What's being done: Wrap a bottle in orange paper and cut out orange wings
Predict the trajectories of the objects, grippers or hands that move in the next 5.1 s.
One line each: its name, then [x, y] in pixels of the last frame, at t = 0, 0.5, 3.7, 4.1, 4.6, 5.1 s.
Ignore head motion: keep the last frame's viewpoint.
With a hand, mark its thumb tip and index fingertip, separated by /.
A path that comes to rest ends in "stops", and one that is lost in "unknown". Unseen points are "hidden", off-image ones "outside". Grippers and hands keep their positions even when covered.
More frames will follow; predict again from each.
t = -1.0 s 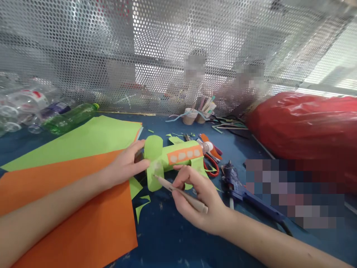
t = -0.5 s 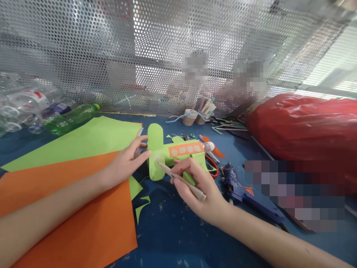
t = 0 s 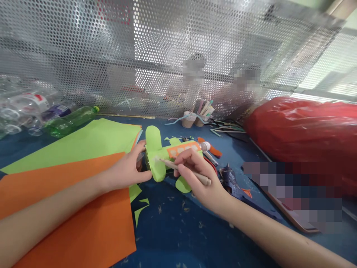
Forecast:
right hand: [180, 166]/[179, 168] [170, 164]/[179, 169] [169, 167]/[180, 173] [169, 166]/[179, 173] [170, 166]/[180, 173] [167, 167]/[178, 174]

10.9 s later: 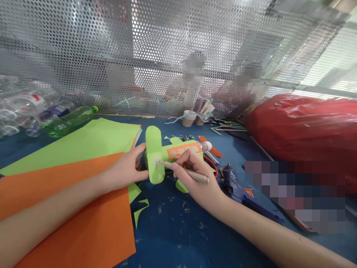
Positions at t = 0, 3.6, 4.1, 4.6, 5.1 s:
green and orange bottle airplane: [172, 153] hidden hidden [173, 154] [164, 141]
silver-gray marker pen: [184, 170] [183, 173] [184, 173] [187, 184] [192, 176]
right hand: [173, 164]/[180, 170] [172, 167]/[182, 173] [173, 167]/[182, 172] [175, 175]/[176, 178] [174, 171]/[176, 175]

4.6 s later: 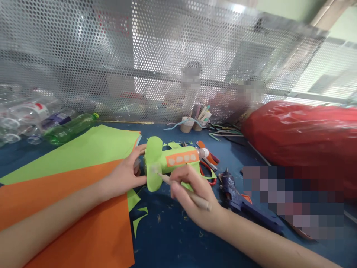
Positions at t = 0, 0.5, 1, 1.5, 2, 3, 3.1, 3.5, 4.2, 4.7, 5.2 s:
green and orange bottle airplane: [171, 160] [163, 148] [165, 142] [169, 148] [172, 141] [160, 161] [159, 161] [151, 164] stops
silver-gray marker pen: [185, 191] [190, 183] [194, 167] hidden hidden hidden [199, 151] [235, 156] [201, 181] [199, 180] [198, 181]
left hand: [151, 173]/[151, 146] [149, 161]/[140, 139] [155, 180]/[154, 151] [160, 197]/[169, 160] [145, 163]/[152, 154] [170, 171]/[166, 150] [168, 171]/[165, 151] [175, 172]/[176, 152] [177, 156]/[173, 161] stops
right hand: [173, 182]/[174, 185] [172, 178]/[174, 182] [176, 169]/[186, 166] [182, 158]/[197, 156] [198, 150]/[203, 152] [190, 153]/[191, 150] [193, 149]/[198, 147] [231, 142]/[219, 145] [191, 175]/[192, 176] [190, 174]/[196, 179] [188, 175]/[193, 180]

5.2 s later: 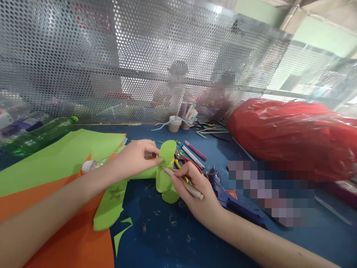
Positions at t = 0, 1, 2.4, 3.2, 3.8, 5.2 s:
right hand: [173, 176]/[179, 182] [179, 172]/[186, 179] [174, 178]/[180, 186] [177, 169]/[185, 176] [178, 175]/[187, 181] [176, 168]/[183, 174]

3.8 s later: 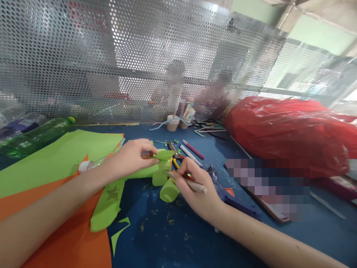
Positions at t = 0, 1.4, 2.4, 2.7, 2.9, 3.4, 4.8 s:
right hand: [175, 174]/[184, 179] [173, 167]/[180, 173] [181, 168]/[185, 175] stops

